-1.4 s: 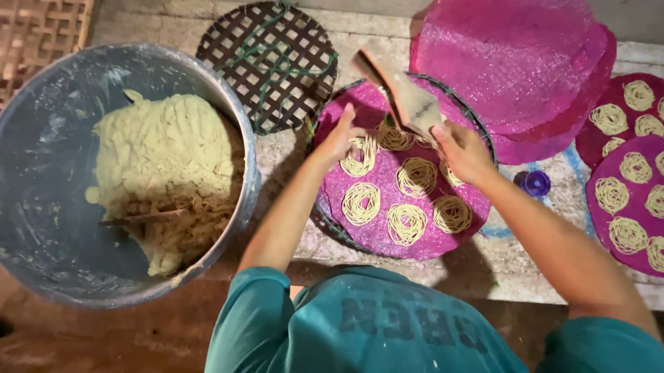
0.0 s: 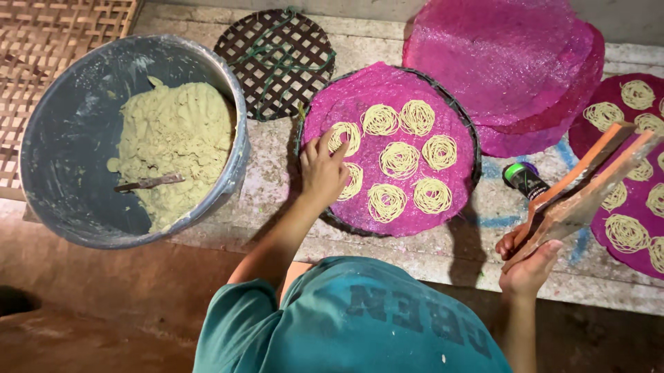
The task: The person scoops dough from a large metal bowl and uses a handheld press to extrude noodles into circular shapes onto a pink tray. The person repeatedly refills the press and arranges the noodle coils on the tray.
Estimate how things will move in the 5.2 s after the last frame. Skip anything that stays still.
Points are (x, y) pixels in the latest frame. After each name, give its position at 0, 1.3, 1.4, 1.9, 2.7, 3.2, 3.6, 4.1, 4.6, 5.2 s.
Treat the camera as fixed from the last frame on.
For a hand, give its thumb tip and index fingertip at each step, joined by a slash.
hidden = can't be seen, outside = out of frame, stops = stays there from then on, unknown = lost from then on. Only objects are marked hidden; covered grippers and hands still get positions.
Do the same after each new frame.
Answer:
wooden noodle press: (565, 202) (485, 77) (485, 77) (485, 77) (485, 77) (485, 77) (481, 83) (364, 199) (318, 309) (184, 231)
thin wooden spatula: (151, 182) (151, 182) (151, 182) (151, 182) (151, 182) (151, 182) (151, 182) (151, 182) (151, 182) (126, 201)
pink mesh sheet with eight noodle coils: (389, 153) (373, 147) (374, 146) (379, 150) (553, 180) (614, 224) (614, 224) (614, 224) (614, 224) hidden
left hand: (344, 168)/(349, 147) (305, 153)/(299, 147) (304, 152)/(299, 145) (314, 152)/(304, 144) (505, 133)/(497, 130) (558, 138)/(563, 124) (403, 184)/(400, 174) (365, 225)/(347, 183) (286, 290)/(302, 280) (113, 284)/(136, 249)
right hand: (564, 249)/(520, 236) (449, 123)/(454, 117) (448, 122)/(449, 115) (454, 111)/(460, 109) outside outside (491, 119)/(507, 95) (425, 238)/(403, 202) (358, 311)/(370, 287) (160, 127)/(150, 149)

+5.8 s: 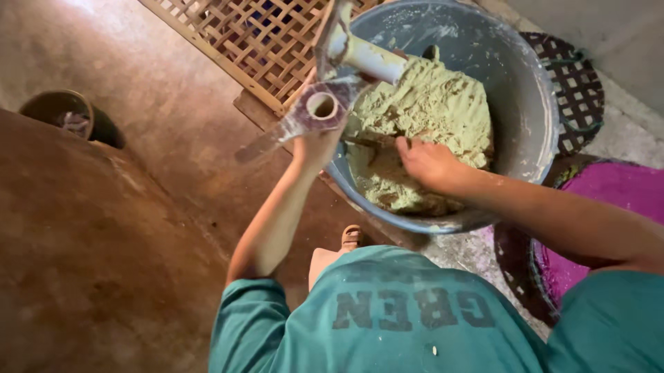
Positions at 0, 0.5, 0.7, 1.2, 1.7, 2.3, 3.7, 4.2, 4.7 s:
wooden noodle press: (327, 88) (341, 90) (344, 88) (383, 118) (369, 113) (370, 119) (348, 18) (603, 226) outside
thin wooden spatula: (382, 141) (411, 142) (425, 143) (470, 144) (436, 128) (429, 112) (401, 135) (381, 125) (381, 125)
left hand: (345, 110)/(330, 88) (359, 100)/(338, 57) (359, 102)/(341, 59) (399, 141)/(404, 97) (387, 140)/(379, 100) (369, 120)/(368, 76) (368, 45)/(348, 1) (533, 248)/(570, 227) (643, 289)/outside
right hand: (412, 158)/(405, 141) (392, 150)/(403, 155) (426, 178)/(417, 171) (513, 152)/(489, 139) (505, 136)/(486, 125) (535, 139)/(510, 121) (432, 168)/(412, 133) outside outside

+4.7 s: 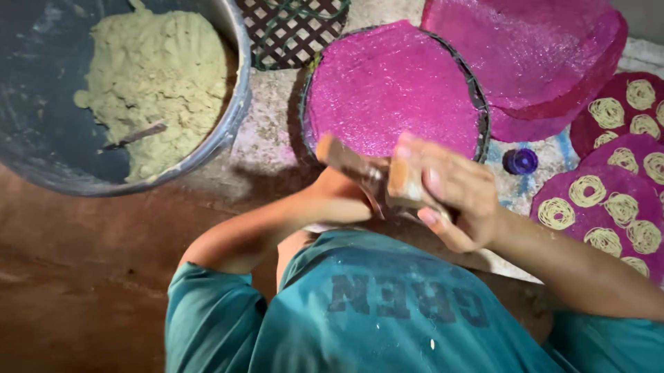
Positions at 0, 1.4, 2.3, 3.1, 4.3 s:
wooden noodle press: (392, 181) (405, 126) (437, 105) (496, 100) (412, 109)
left hand: (379, 216)/(408, 171) (311, 60)/(337, 59) (355, 24)/(386, 24) (356, 150)/(363, 134) (321, 46)/(343, 62)
right hand: (424, 210)/(428, 169) (459, 152)/(448, 189) (487, 132)/(472, 160) (532, 141)/(475, 143) (454, 126)/(461, 153)

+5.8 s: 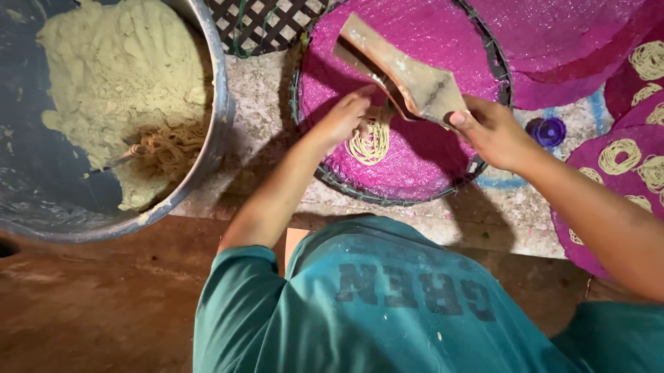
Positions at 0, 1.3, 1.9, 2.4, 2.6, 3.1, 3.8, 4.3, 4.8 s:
wooden noodle press: (415, 85) (343, 72) (356, 77) (379, 68) (389, 40) (358, 41) (179, 314) outside outside
thin wooden spatula: (119, 159) (119, 159) (119, 159) (119, 159) (119, 159) (119, 159) (119, 159) (119, 159) (36, 224)
left hand: (369, 99)/(373, 87) (213, 7)/(251, 31) (242, 18)/(271, 41) (302, 37)/(351, 57) (317, 50)/(338, 62) (357, 106)/(353, 51) (105, 294)/(127, 278) outside outside
right hand: (453, 115)/(450, 110) (392, 82)/(405, 105) (408, 83)/(420, 109) (428, 80)/(426, 95) (429, 68)/(435, 94) (417, 99)/(435, 83) outside/(291, 329) (55, 196)/outside (66, 219)/(58, 209)

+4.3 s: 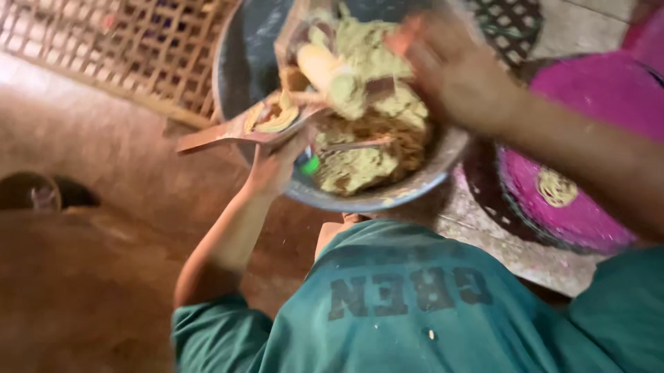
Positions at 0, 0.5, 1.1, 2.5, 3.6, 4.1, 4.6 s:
wooden noodle press: (296, 93) (252, 94) (244, 91) (315, 109) (228, 31) (458, 149) (613, 179)
thin wooden spatula: (355, 145) (307, 133) hidden (347, 123) (329, 119) stops
left hand: (311, 137)/(311, 129) (278, 112)/(269, 102) (273, 110)/(266, 106) (327, 127)/(325, 94) (260, 66)/(244, 37) (432, 183)/(431, 159) (568, 211)/(600, 189)
right hand: (402, 88)/(389, 52) (334, 132)/(331, 124) (334, 146)/(341, 147) (361, 126)/(350, 113) (353, 140)/(342, 95) (542, 163)/(569, 78) (645, 236)/(638, 169)

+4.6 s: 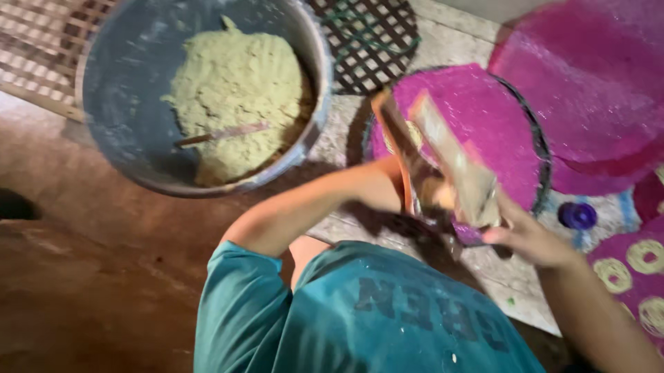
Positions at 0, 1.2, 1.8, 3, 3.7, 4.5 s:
wooden noodle press: (448, 181) (428, 136) (422, 127) (425, 114) (449, 97) (405, 91)
left hand: (415, 217)/(438, 192) (350, 71)/(394, 58) (354, 62)/(370, 72) (359, 45)/(385, 48) (378, 122)/(377, 93) (336, 37)/(352, 52)
right hand: (476, 233)/(472, 169) (475, 164)/(441, 197) (459, 153)/(457, 187) (458, 142)/(458, 163) (477, 131)/(462, 149) (437, 102)/(448, 137)

